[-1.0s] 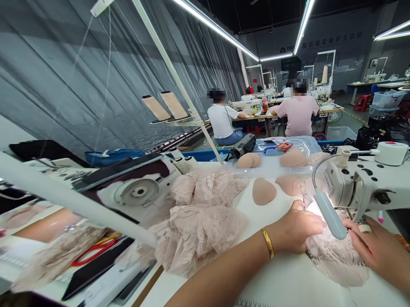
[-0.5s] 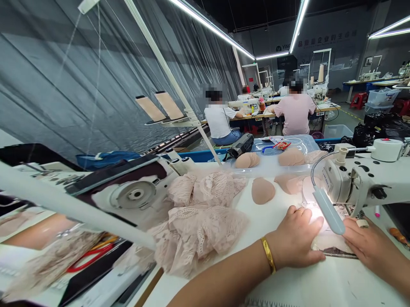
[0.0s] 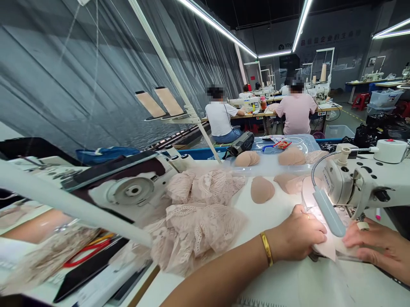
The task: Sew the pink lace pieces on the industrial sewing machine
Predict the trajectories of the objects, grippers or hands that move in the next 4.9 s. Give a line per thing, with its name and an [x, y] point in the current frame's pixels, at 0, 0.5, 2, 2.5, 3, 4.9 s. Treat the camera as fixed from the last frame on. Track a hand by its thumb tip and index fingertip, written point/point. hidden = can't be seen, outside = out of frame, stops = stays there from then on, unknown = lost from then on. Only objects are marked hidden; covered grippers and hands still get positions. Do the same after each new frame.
pink lace bra cup piece: [328, 239] [324, 233] [325, 231] [326, 230] [317, 217] [304, 203]
left hand: [308, 241]/[315, 246] [305, 228]/[315, 235] [309, 228]/[320, 231] [317, 237]/[311, 236] [324, 250]/[315, 245] [317, 230]/[316, 233]
right hand: [352, 250]/[347, 250] [343, 235]/[334, 231] [348, 231]/[346, 228] [346, 240]/[338, 235] [341, 245]/[340, 252] [339, 234]/[338, 238]

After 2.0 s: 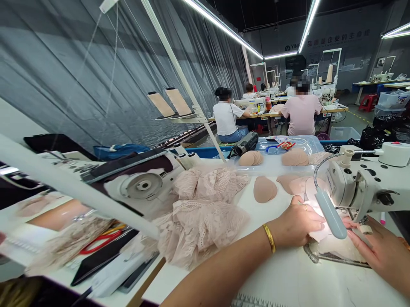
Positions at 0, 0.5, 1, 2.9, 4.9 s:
pink lace bra cup piece: [327, 234] [326, 233] [318, 219] [307, 206] hidden
left hand: [311, 230]/[322, 234] [319, 239]/[313, 238] [326, 253]/[316, 247] [319, 232]/[318, 235] [197, 191]/[235, 188]
right hand: [351, 235]/[348, 232] [348, 244]/[341, 238] [343, 248]/[342, 255] [341, 237]/[341, 241] unknown

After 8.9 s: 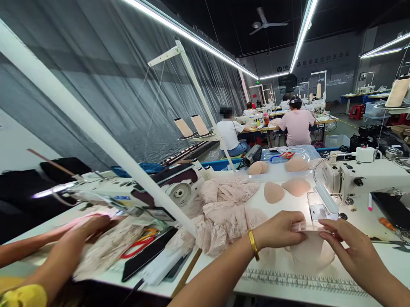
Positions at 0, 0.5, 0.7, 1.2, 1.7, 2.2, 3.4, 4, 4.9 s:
pink lace piece: [307, 258] [291, 211] [307, 216] [307, 214] [310, 211] [311, 205] [306, 250] [319, 256] [335, 260]
beige foam bra pad: [307, 246] [320, 229] [323, 224] [325, 222] [324, 221] [324, 216] [306, 253] [319, 259] [333, 261]
left hand: [303, 241]/[302, 233] [314, 232]/[314, 234] [316, 229]/[315, 232] [317, 225]/[316, 230] [322, 221]/[320, 225] [321, 218]/[322, 220] [299, 237]/[300, 227] [309, 240]/[313, 231] [346, 304]/[345, 292]
right hand: [324, 235]/[318, 225] [334, 226]/[322, 228] [338, 226]/[327, 228] [338, 226]/[326, 227] [338, 225]/[335, 233] [340, 226]/[334, 231] [323, 272]/[319, 253] [337, 252]/[336, 228] [344, 258]/[335, 241]

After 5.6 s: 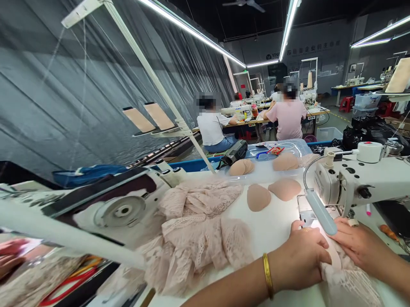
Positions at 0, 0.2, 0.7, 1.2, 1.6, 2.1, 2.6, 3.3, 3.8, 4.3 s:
pink lace piece: [343, 275] [345, 275] [348, 276] [336, 262] [334, 255] [329, 241] [319, 230] [325, 237] [322, 233] [322, 232]
beige foam bra pad: [332, 257] [335, 257] [337, 256] [328, 248] [328, 242] [325, 233] [319, 230] [321, 240] [321, 232] [321, 231]
left hand: [328, 274]/[329, 278] [333, 272]/[331, 276] [333, 276]/[333, 278] [315, 247]/[309, 250] [305, 244]/[307, 247] [306, 235]/[314, 239] [313, 242]/[308, 232] [303, 246]/[310, 247] [303, 231]/[316, 234] [304, 228]/[311, 230]
right hand: [336, 238]/[326, 247] [336, 238]/[329, 246] [338, 238]/[331, 244] [338, 237]/[335, 249] [341, 240]/[338, 249] [345, 226]/[343, 231] [331, 250]/[325, 240] [348, 243]/[341, 240] [339, 235]/[324, 225] [341, 233]/[334, 226]

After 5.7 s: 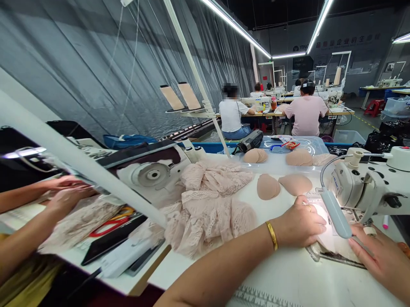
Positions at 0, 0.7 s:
pink lace piece: [330, 230] [323, 221]
beige foam bra pad: [329, 229] [323, 221]
left hand: [313, 232]/[314, 234] [323, 241]/[316, 241]
right hand: [350, 242]/[343, 235] [344, 244]/[339, 251]

